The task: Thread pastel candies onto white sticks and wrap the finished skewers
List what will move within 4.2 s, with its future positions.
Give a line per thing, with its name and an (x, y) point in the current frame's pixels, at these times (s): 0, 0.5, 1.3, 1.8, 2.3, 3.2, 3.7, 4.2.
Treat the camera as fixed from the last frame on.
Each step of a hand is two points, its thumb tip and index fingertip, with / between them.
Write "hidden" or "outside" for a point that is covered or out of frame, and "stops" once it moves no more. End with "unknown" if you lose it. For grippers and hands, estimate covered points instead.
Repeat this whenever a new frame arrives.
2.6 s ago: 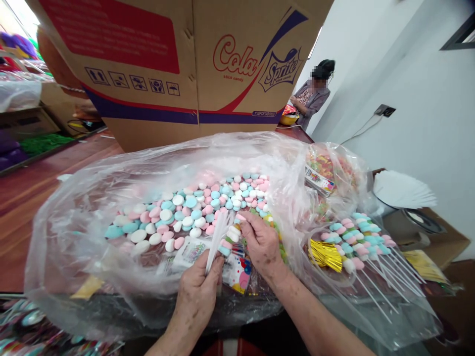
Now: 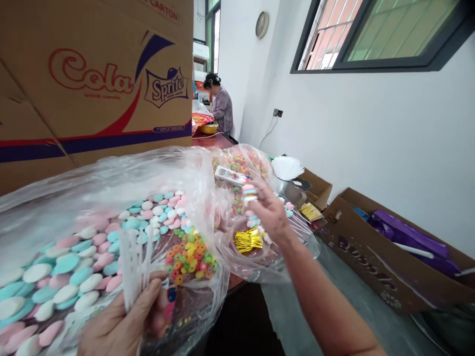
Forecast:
bunch of white sticks: hidden (122, 280) (64, 322) (74, 310) (102, 305) (117, 298) (110, 301) hidden
pastel candy skewer: (250, 197) (260, 215) hidden hidden hidden hidden hidden hidden
pastel candy skewer: hidden hidden hidden hidden (130, 285) (139, 279) (133, 290) hidden
right hand: (246, 205)/(245, 188) (264, 215)/(260, 216) (160, 240)/(151, 243) (167, 245)/(162, 245) (159, 253)/(156, 251) (141, 263)/(142, 255) (136, 275)/(123, 274) (172, 240)/(166, 238)

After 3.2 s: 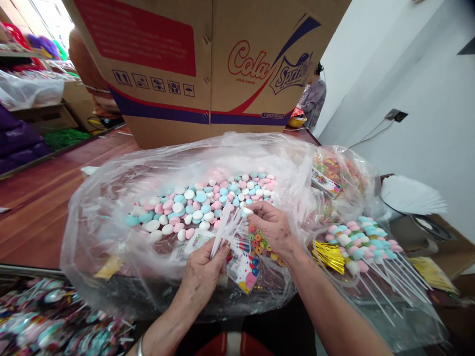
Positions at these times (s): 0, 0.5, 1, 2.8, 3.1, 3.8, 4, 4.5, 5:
pastel candy skewer: (236, 225) (232, 231) hidden (230, 232) (229, 233) (235, 235) stops
right hand: (247, 216)/(246, 210) (243, 223)/(233, 216) (262, 209)/(255, 204) (259, 215)/(253, 217) unknown

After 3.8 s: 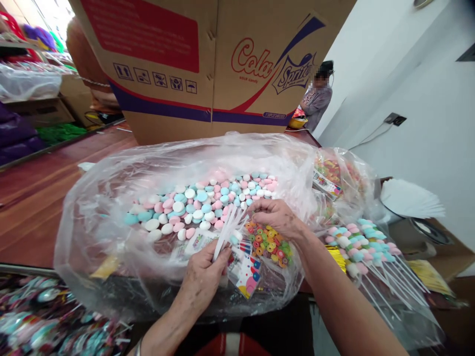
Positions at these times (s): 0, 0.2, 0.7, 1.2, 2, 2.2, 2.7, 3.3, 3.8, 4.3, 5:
bunch of white sticks: (225, 231) (226, 231) (225, 231) (226, 232) (215, 230) (216, 230) stops
blue and white candy: hidden hidden hidden hidden hidden (251, 198) (253, 212) (251, 213) (251, 206) (244, 210) (235, 228)
left hand: (229, 248)/(229, 259) (229, 249)/(228, 260) (229, 249)/(228, 260) (230, 250)/(227, 265) (224, 246)/(220, 263) stops
right hand: (253, 219)/(248, 217) (253, 220)/(246, 218) (251, 219)/(243, 217) (245, 232)/(239, 229) (253, 209)/(245, 205) (251, 203)/(247, 197) (255, 212)/(250, 209) (258, 216)/(250, 213) (250, 206)/(247, 202) (247, 212)/(239, 204) (240, 230)/(227, 224)

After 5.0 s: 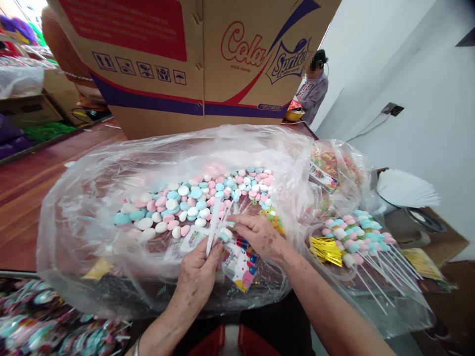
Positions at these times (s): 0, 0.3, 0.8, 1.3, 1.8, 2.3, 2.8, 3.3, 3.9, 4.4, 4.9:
bunch of white sticks: (215, 226) (211, 223) (209, 224) (211, 222) (222, 226) (222, 226) (221, 227) (223, 229) (196, 231) (182, 229) (188, 228)
pastel candy skewer: (226, 232) (225, 228) (226, 226) (227, 225) (234, 230) (234, 229) (233, 230) (236, 236) (219, 223) (208, 218) (211, 218)
blue and white candy: (230, 224) (229, 219) (229, 218) (230, 217) (239, 222) (238, 222) (238, 223) (239, 232) (221, 219) (208, 213) (212, 213)
orange ring candy: hidden hidden hidden hidden (246, 210) (247, 210) (244, 211) (244, 225) (222, 211) (208, 205) (212, 205)
left hand: (221, 244)/(219, 258) (222, 243)/(218, 258) (220, 243)/(217, 259) (221, 243)/(218, 258) (226, 246)/(223, 260) (225, 246)/(222, 261) (225, 245)/(223, 259) (227, 248)/(225, 262) (215, 243)/(213, 260) (211, 238)/(208, 256) (210, 239)/(210, 258)
right hand: (235, 226)/(222, 220) (246, 214)/(236, 203) (253, 216)/(251, 219) (247, 222)/(242, 221) (246, 217)/(242, 210) (247, 215)/(244, 210) (244, 215)/(244, 210) (246, 226)/(244, 224) (231, 206)/(224, 205) (230, 207)/(223, 209) (239, 202)/(231, 199)

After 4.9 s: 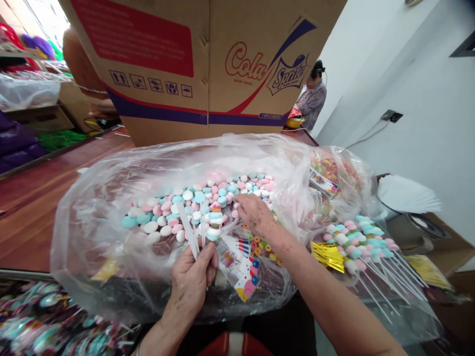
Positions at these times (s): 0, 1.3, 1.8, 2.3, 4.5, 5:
bunch of white sticks: (192, 231) (215, 229) (213, 229) (215, 222) (185, 228) (153, 230)
pastel candy skewer: (215, 222) (233, 226) (230, 229) (237, 217) hidden hidden
blue and white candy: (215, 217) (234, 223) (231, 228) (237, 217) hidden hidden
orange ring candy: (216, 210) (237, 216) hidden hidden hidden hidden
pink candy: (237, 205) (240, 209) (235, 218) (245, 204) hidden hidden
left hand: (214, 242)/(213, 262) (224, 245)/(220, 263) (222, 247)/(219, 260) (230, 238)/(230, 251) (214, 228)/(219, 234) (185, 236)/(186, 241)
right hand: (241, 207)/(234, 203) (242, 210)/(234, 203) (239, 220)/(229, 212) (242, 214)/(250, 182) (245, 227)/(235, 211) (205, 219)/(201, 217)

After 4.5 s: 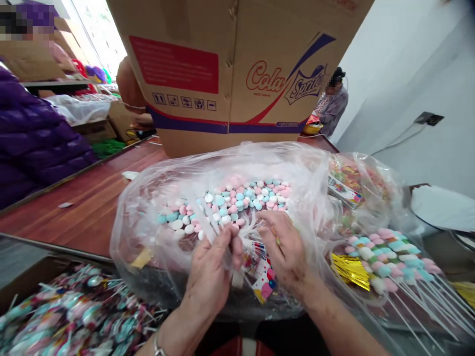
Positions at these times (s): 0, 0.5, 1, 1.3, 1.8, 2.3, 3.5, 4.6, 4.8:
bunch of white sticks: (210, 225) (182, 226) (195, 223) (202, 221) (198, 222) (221, 220) (233, 229) (244, 230) (244, 233)
colorful printed wrappers: (255, 269) (255, 269) (255, 269) (252, 262) (238, 248) (244, 249) stops
white stick: hidden hidden hidden (217, 222) (213, 215) (237, 228) (251, 229) (257, 232) (257, 234)
left hand: (235, 227)/(238, 234) (209, 233)/(209, 238) unknown
right hand: (263, 229)/(253, 213) (224, 220)/(220, 218) (267, 203)/(259, 205) (254, 254)/(259, 248) (247, 261)/(244, 260) (267, 218)/(259, 217) (273, 224)/(266, 223) (270, 221)/(273, 217) (269, 222)/(273, 218)

